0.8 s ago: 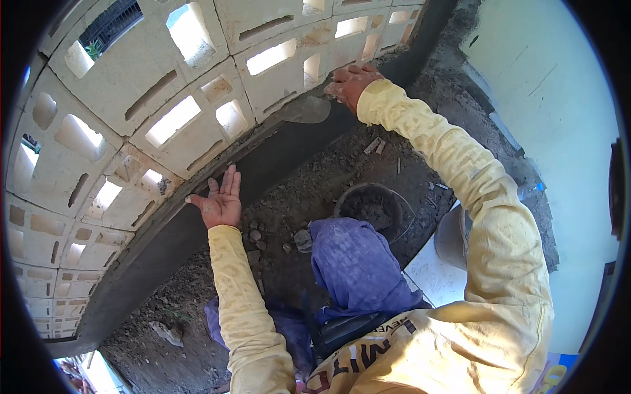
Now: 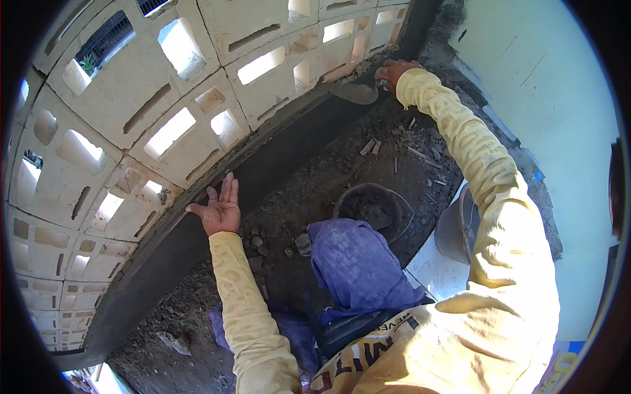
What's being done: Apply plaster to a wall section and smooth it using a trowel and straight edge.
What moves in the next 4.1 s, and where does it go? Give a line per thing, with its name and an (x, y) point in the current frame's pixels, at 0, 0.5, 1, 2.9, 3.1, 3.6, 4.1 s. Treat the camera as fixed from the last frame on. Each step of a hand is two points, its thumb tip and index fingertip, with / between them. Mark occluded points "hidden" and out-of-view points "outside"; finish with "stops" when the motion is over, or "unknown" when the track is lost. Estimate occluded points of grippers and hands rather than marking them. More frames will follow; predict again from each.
metal trowel with rounded blade: (361, 93) (350, 104) (349, 103) (367, 230) (354, 232) (354, 231) (362, 218)
right hand: (394, 87)/(381, 77) (362, 127)/(367, 123) (360, 124)/(365, 118) (384, 230)/(386, 223) (375, 243)/(377, 237) (372, 236)/(372, 233) (378, 229)/(378, 229)

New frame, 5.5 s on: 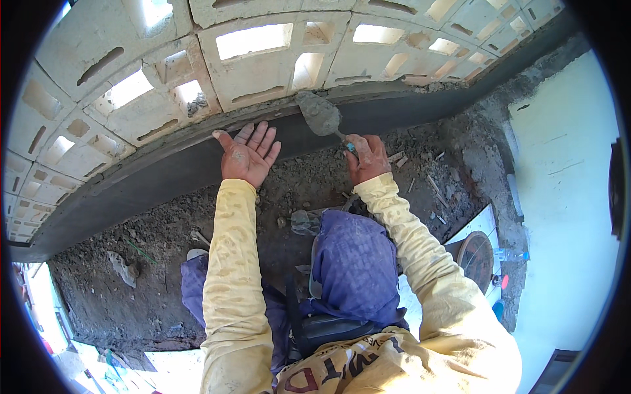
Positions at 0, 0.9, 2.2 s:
metal trowel with rounded blade: (325, 121) (346, 117) (359, 215)
left hand: (219, 132)/(253, 126) (215, 129)/(252, 125) (206, 135)/(218, 133)
right hand: (352, 155)/(352, 138) (387, 120)/(377, 106) (364, 230)/(363, 231)

